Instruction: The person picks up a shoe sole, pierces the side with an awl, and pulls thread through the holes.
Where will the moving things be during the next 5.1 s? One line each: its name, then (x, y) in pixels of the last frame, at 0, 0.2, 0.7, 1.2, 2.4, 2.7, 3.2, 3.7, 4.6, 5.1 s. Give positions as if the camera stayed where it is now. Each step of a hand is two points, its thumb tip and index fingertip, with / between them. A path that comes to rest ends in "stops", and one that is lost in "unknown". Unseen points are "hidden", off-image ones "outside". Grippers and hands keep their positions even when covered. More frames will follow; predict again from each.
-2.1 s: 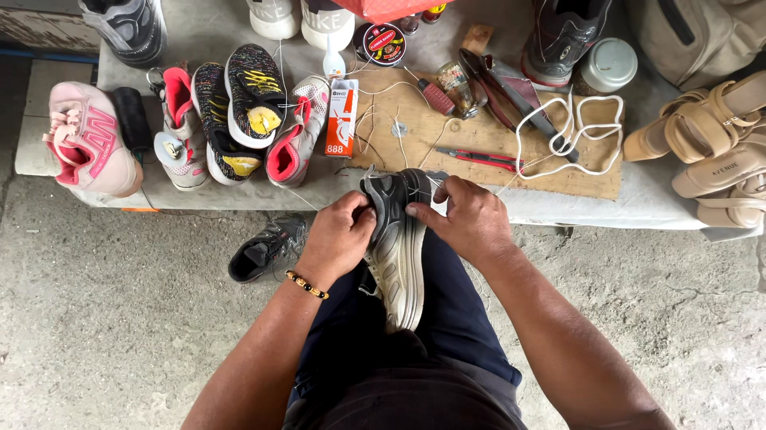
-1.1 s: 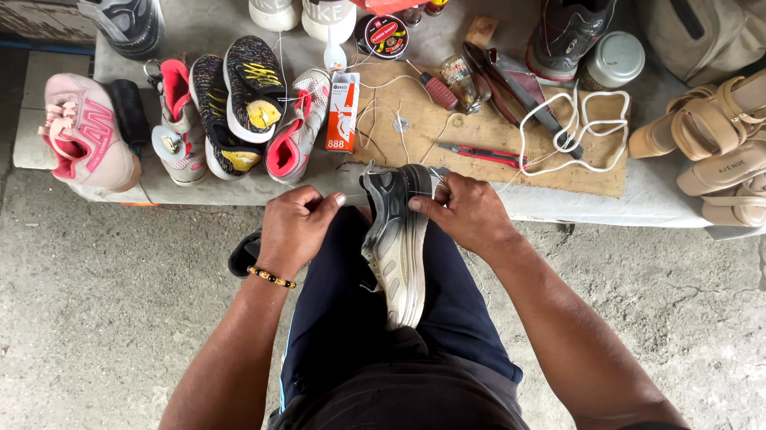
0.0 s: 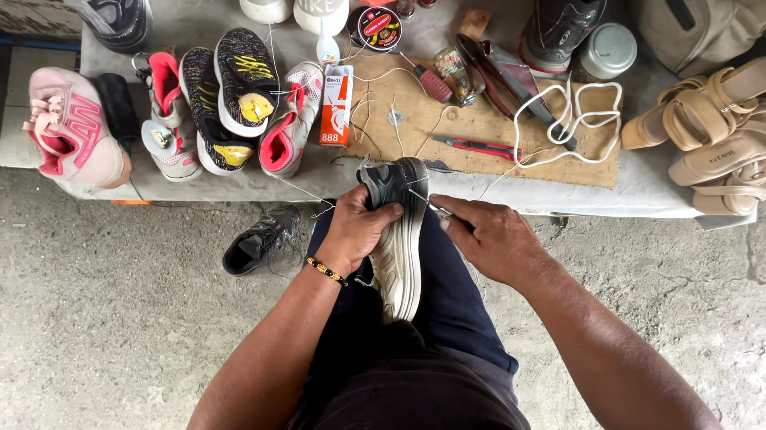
dark-handled awl: (450, 216) (449, 217) (449, 217) (454, 212) (452, 211) (446, 215) (440, 212) (433, 205) (414, 193) (415, 196)
left hand: (403, 207)/(399, 196) (404, 208)/(399, 196) (404, 206)/(399, 193) (405, 207)/(399, 195) (409, 204)/(400, 197) (403, 203)/(399, 194) (402, 206)/(397, 197) (401, 209)/(399, 202) (397, 209)/(392, 201) (394, 200)/(386, 185)
right hand: (448, 216)/(434, 194) (446, 216)/(432, 195) (446, 216)/(429, 196) (441, 214)/(432, 189) (448, 211)/(433, 186) (446, 220)/(432, 197) (452, 214)/(435, 197) (451, 208)/(430, 194) (431, 197)/(412, 189) (435, 202)/(411, 193)

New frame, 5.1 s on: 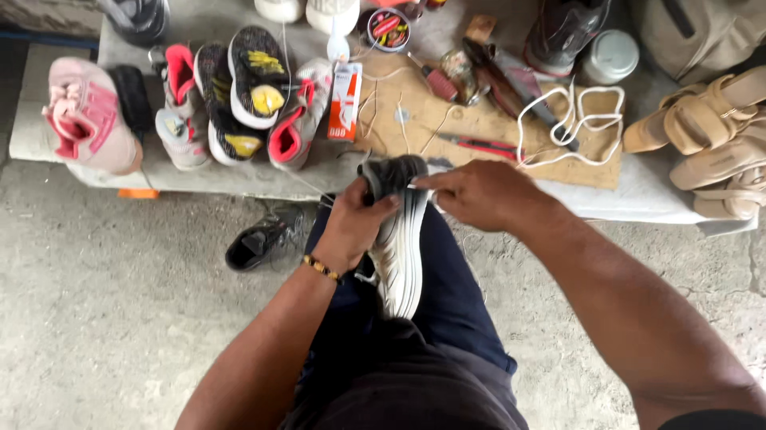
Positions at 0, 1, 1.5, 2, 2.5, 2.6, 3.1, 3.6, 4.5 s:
white and black sneaker: (400, 235) (410, 288) (408, 280) stops
dark-handled awl: (421, 189) (432, 232) (436, 215) (433, 213) (426, 213) (430, 212) (450, 208) (482, 225) (449, 211)
white stitching thread: (420, 181) (420, 181) (352, 226) (368, 217) (387, 218) (411, 185) (420, 205) (427, 205) (427, 211)
left hand: (400, 194)/(392, 181) (401, 234)/(383, 217) (312, 229)/(301, 213) (349, 226)/(351, 215) (385, 223)/(391, 215) (385, 222)/(392, 214) (391, 223)/(396, 215) (381, 221)/(378, 212) (414, 224)/(380, 169)
right hand: (441, 194)/(417, 186) (449, 240)/(430, 226) (451, 219)/(437, 213) (440, 214)/(441, 214) (428, 210)/(437, 218) (427, 210)/(437, 217) (422, 211)/(466, 214) (479, 180)/(462, 208) (460, 214)/(450, 211)

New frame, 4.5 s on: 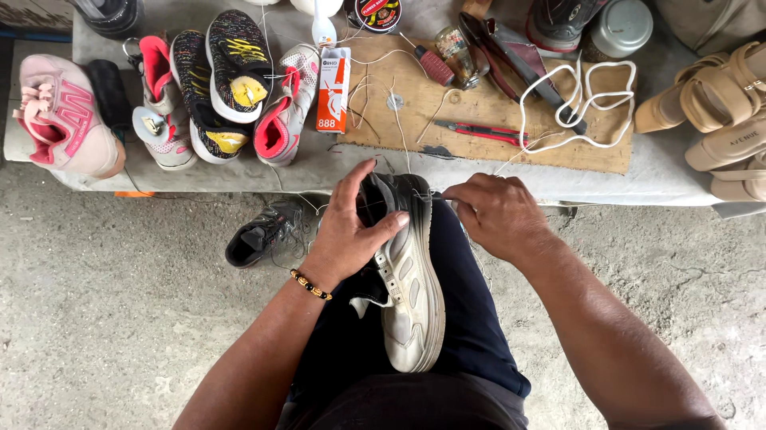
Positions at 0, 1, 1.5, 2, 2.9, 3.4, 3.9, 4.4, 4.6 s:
white and black sneaker: (407, 271) (400, 270) (402, 269) (402, 272) (399, 227) (402, 233) stops
dark-handled awl: (446, 197) (438, 187) (473, 220) (426, 201) (488, 198) (458, 210) (451, 219) (440, 208) (424, 200)
white stitching thread: (425, 197) (410, 187) (414, 189) (414, 198) (419, 184) stops
left hand: (409, 213)/(371, 156) (359, 201)/(343, 221) (370, 212)/(377, 200) (350, 197)/(326, 209) (405, 212)/(399, 198) stops
right hand: (458, 200)/(448, 196) (437, 197)/(422, 164) (476, 165)/(461, 189) (394, 206)/(431, 212) (485, 207)/(479, 192) (459, 217)/(443, 192) (447, 221)/(429, 196) (457, 217)/(436, 201) (453, 209)/(428, 193)

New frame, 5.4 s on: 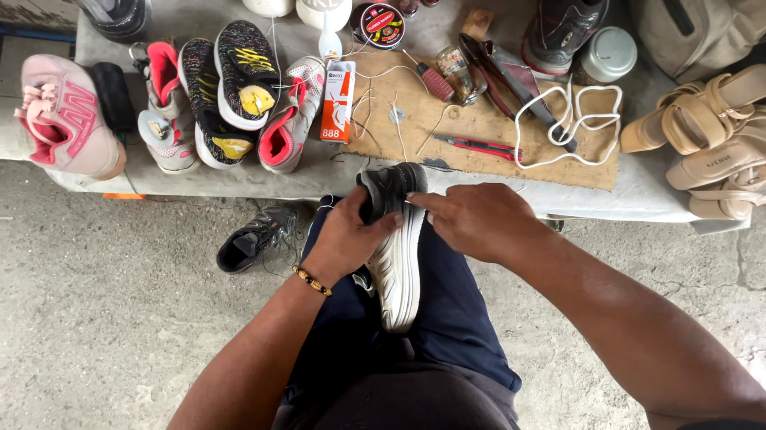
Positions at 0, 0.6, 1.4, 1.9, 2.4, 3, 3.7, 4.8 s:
dark-handled awl: (413, 202) (427, 204) (422, 201) (450, 193) (442, 224) (436, 203) (603, 231) (431, 210)
white stitching thread: (326, 207) (344, 208) (370, 204) (421, 191) (413, 196) (417, 199) (415, 196) (429, 197)
left hand: (404, 215)/(380, 210) (332, 213)/(331, 196) (386, 203)/(389, 204) (375, 209)/(384, 198) (316, 196)/(307, 204) (336, 204)/(332, 188) (349, 191)/(345, 200) (357, 204)/(338, 198)
right hand: (436, 211)/(417, 195) (443, 208)/(435, 201) (424, 202)/(435, 204) (412, 207)/(459, 206) (438, 215)/(427, 210) (445, 200)/(434, 197) (697, 174)/(628, 173) (393, 218)/(435, 212)

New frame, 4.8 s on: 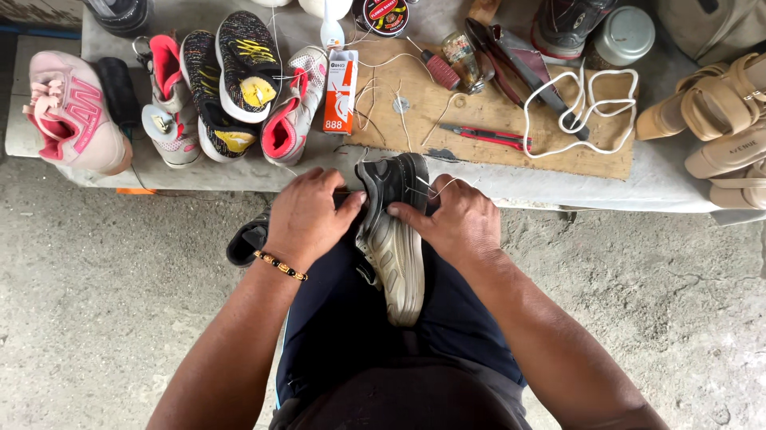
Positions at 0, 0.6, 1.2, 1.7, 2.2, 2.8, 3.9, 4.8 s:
dark-handled awl: (434, 203) (469, 228) (453, 217) (445, 222) (428, 208) hidden (430, 204) (430, 205)
white stitching thread: (429, 189) (417, 195) (437, 226) (431, 210) (431, 210) hidden (328, 204) (338, 214)
left hand: (359, 197)/(340, 191) (334, 186)/(314, 187) (412, 219)/(402, 203) (401, 219)/(399, 200) (399, 216)/(399, 198) (395, 217)/(396, 202) (315, 203)/(313, 180) (337, 192)/(342, 188)
right hand: (395, 211)/(439, 205) (450, 182)/(459, 183) (460, 228)/(447, 205) (450, 230)/(432, 207) (457, 218)/(432, 201) (440, 209)/(418, 196) (443, 204)/(437, 196) (440, 205)/(438, 203)

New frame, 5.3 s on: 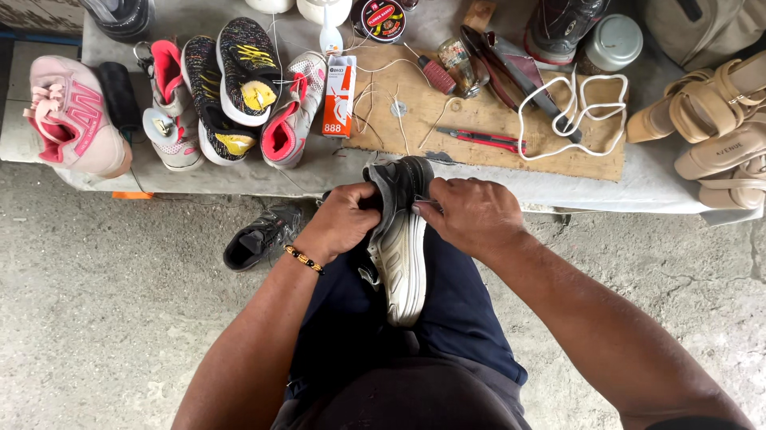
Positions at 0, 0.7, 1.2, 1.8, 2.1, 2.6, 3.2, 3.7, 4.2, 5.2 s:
dark-handled awl: (425, 201) (463, 238) (427, 226) (443, 219) (434, 199) (438, 203) (607, 222) (466, 240) (433, 216) (489, 226)
white stitching thread: (419, 198) (417, 205) (408, 199) (416, 200) (415, 194) (415, 200) (409, 194) (422, 196) (420, 204) (414, 179)
left hand: (373, 214)/(390, 197) (361, 201)/(356, 210) (331, 200)/(331, 186) (377, 208)/(375, 209) (371, 207)/(362, 216) (371, 207)/(362, 216) (347, 210)/(346, 214) (362, 207)/(367, 196) (358, 201)/(332, 198) (395, 211)/(391, 192)
right hand: (422, 203)/(443, 203) (450, 205)/(442, 227) (431, 225)/(428, 227) (449, 222)/(439, 211) (446, 199)/(434, 191) (452, 202)/(442, 197) (719, 167)/(720, 97) (475, 194)/(474, 220) (399, 217)/(437, 221) (477, 229)/(475, 220)

